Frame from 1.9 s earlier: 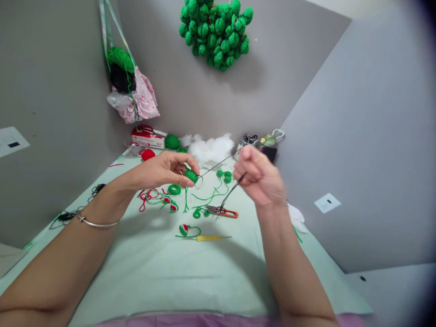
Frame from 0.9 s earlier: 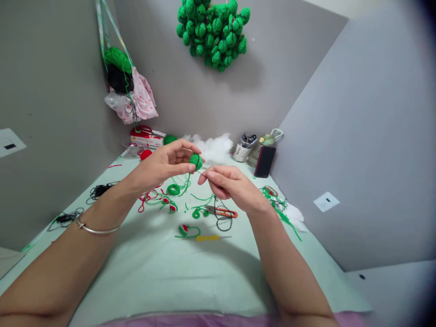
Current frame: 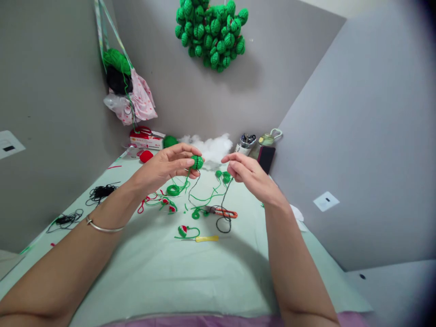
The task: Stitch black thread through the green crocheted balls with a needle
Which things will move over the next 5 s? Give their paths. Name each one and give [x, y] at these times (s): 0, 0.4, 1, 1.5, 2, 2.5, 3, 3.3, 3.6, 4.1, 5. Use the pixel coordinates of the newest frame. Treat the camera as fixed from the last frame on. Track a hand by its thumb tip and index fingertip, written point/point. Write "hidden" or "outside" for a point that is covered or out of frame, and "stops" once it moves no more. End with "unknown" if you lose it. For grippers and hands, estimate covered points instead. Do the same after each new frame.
green crocheted ball: [197, 163] [196, 160] [197, 163] [199, 165] [201, 165] [201, 167] [189, 164] [188, 163] [195, 168] [189, 165] [196, 169]
sewing needle: [225, 163] [210, 170] [205, 169] [205, 170] [206, 170] [242, 157] [278, 144] [302, 136] [206, 170] [327, 136] [210, 164]
black thread: [223, 204] [223, 206] [222, 211] [221, 211] [218, 206] [219, 209] [259, 157] [249, 186] [192, 190] [258, 153] [198, 195]
left hand: [196, 162]/[199, 155] [195, 164]/[198, 155] [198, 166]/[199, 158] [200, 168]/[200, 159] [202, 167]/[201, 160] [208, 174]/[207, 167] [194, 170]/[195, 162] [193, 167]/[194, 161] [200, 172]/[200, 166] [194, 169]/[195, 164] [201, 173]/[202, 168]
right hand: [231, 161]/[222, 165] [217, 170]/[216, 175] [214, 173]/[210, 180] [212, 174]/[208, 181] [205, 169]/[212, 176] [210, 173]/[209, 176] [339, 137]/[338, 142] [311, 139]/[307, 138] [205, 176]/[204, 176] [321, 145]/[319, 147] [216, 176]/[204, 180]

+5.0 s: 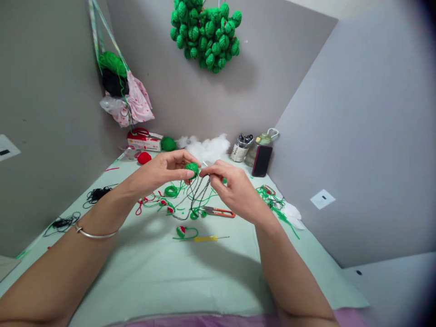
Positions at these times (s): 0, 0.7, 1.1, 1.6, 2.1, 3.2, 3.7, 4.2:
sewing needle: [205, 164] [205, 168] [205, 169] [206, 170] [205, 171] [212, 169] [202, 170] [222, 161]
black thread: [194, 195] [192, 200] [197, 195] [200, 198] [205, 200] [207, 200] [195, 209] [211, 196]
right hand: [212, 176]/[200, 181] [210, 179]/[201, 185] [211, 179]/[202, 187] [202, 183]/[199, 188] [207, 182]/[200, 190] [213, 177]/[212, 186] [195, 183]/[196, 186] [220, 166]/[222, 173]

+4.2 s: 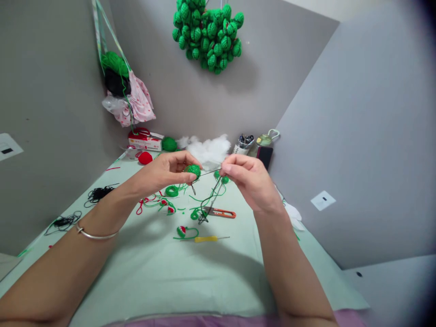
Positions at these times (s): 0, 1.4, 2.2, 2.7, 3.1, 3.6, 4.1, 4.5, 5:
green crocheted ball: [193, 172] [190, 178] [182, 167] [105, 139] [123, 133] [196, 164] [196, 166] stops
sewing needle: [223, 162] [308, 135] [355, 120] [291, 139] [251, 151] [211, 164] [209, 170] [206, 172] [205, 169]
black thread: [213, 196] [276, 195] [279, 196] [262, 202] [248, 207] [230, 213] [193, 195] [197, 192] [219, 204]
left hand: [198, 177]/[198, 170] [190, 176]/[195, 177] [184, 173]/[190, 168] [114, 139]/[107, 159] [130, 136]/[128, 132] [197, 171]/[200, 160] [197, 174]/[202, 160] [199, 179]/[202, 165] [205, 181]/[194, 165]
right hand: [222, 166]/[223, 174] [329, 139]/[323, 157] [367, 139]/[363, 129] unknown

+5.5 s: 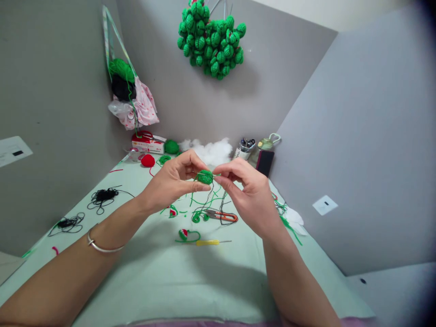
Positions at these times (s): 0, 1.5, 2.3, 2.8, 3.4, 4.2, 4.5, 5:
green crocheted ball: [205, 177] [199, 171] [185, 157] [195, 162] [202, 165] [207, 171] [201, 160] [200, 161]
sewing needle: [213, 175] [209, 171] hidden hidden [278, 171] [216, 173] [225, 184] [214, 173]
black thread: [222, 206] [212, 197] [289, 240] [308, 226] [253, 235] [214, 208] stops
left hand: [213, 188]/[203, 174] [208, 178]/[202, 169] [194, 161]/[186, 152] [195, 161]/[204, 157] [202, 173]/[206, 156] [209, 180]/[212, 162] [202, 167]/[204, 152] [203, 169]/[201, 154]
right hand: [220, 176]/[214, 180] [213, 177]/[212, 175] [354, 219]/[328, 224] outside/[400, 224] [278, 194]/[284, 205] [216, 185]/[213, 194] [229, 187]/[207, 181] [226, 177]/[220, 182]

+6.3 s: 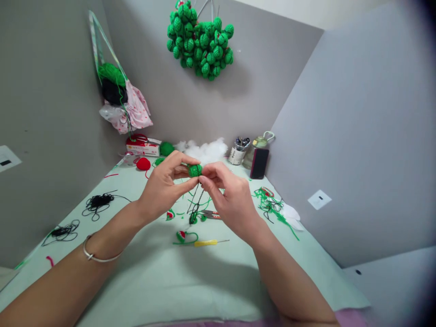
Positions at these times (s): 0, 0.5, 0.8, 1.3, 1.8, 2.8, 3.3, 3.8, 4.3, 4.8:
green crocheted ball: [195, 171] [198, 174] [203, 181] [140, 139] [182, 164] [165, 150] [184, 163] [185, 163] [202, 183] [197, 166]
sewing needle: [200, 176] [204, 172] [236, 158] [215, 168] [198, 176] [257, 161] [281, 156] [213, 178] [223, 167] [232, 164]
black thread: [196, 204] [203, 203] [219, 179] [235, 153] [180, 204] [298, 145] [231, 210] [213, 216] [214, 218] [207, 225]
left hand: [203, 178]/[199, 168] [207, 182]/[205, 174] [209, 189]/[207, 178] [150, 146]/[146, 134] [189, 175]/[188, 160] [172, 158]/[170, 145] [187, 170]/[189, 157] [190, 172]/[189, 157] [202, 188]/[208, 181] [195, 171]/[202, 158]
right hand: [203, 177]/[202, 180] [205, 178]/[205, 183] [248, 153]/[244, 159] [349, 142]/[343, 160] [196, 175]/[185, 186] [410, 145]/[377, 168] [277, 156]/[270, 164] [214, 178]/[202, 189] [219, 171]/[208, 179] [241, 164]/[226, 165]

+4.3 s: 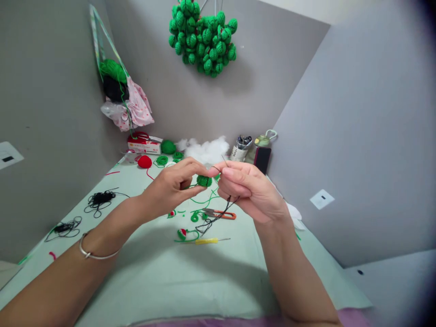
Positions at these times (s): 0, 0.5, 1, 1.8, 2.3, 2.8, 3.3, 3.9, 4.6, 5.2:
green crocheted ball: [204, 181] [199, 163] [198, 165] [198, 167] [198, 169] [204, 174] [204, 173] [202, 171] [175, 157] [186, 164]
sewing needle: [225, 164] [235, 162] [213, 173] [208, 175] [206, 178] [212, 181] [211, 176] [209, 168] [354, 144] [216, 166]
black thread: [217, 216] [209, 223] [204, 222] [204, 225] [204, 224] [209, 225] [204, 225] [202, 225] [276, 158] [203, 189]
left hand: [204, 186]/[210, 179] [196, 169]/[204, 156] [199, 172]/[200, 160] [199, 173]/[198, 162] [201, 174]/[197, 165] [203, 174]/[200, 168] [208, 176]/[200, 169] [207, 179]/[205, 170] [180, 162]/[177, 153] [190, 171]/[188, 162]
right hand: [222, 169]/[210, 177] [244, 162]/[228, 163] [224, 176]/[220, 183] [217, 181]/[214, 188] [210, 181]/[210, 184] [215, 184]/[216, 187] [213, 177]/[214, 177] [210, 171]/[209, 175] [345, 140]/[355, 141] [215, 168]/[212, 171]

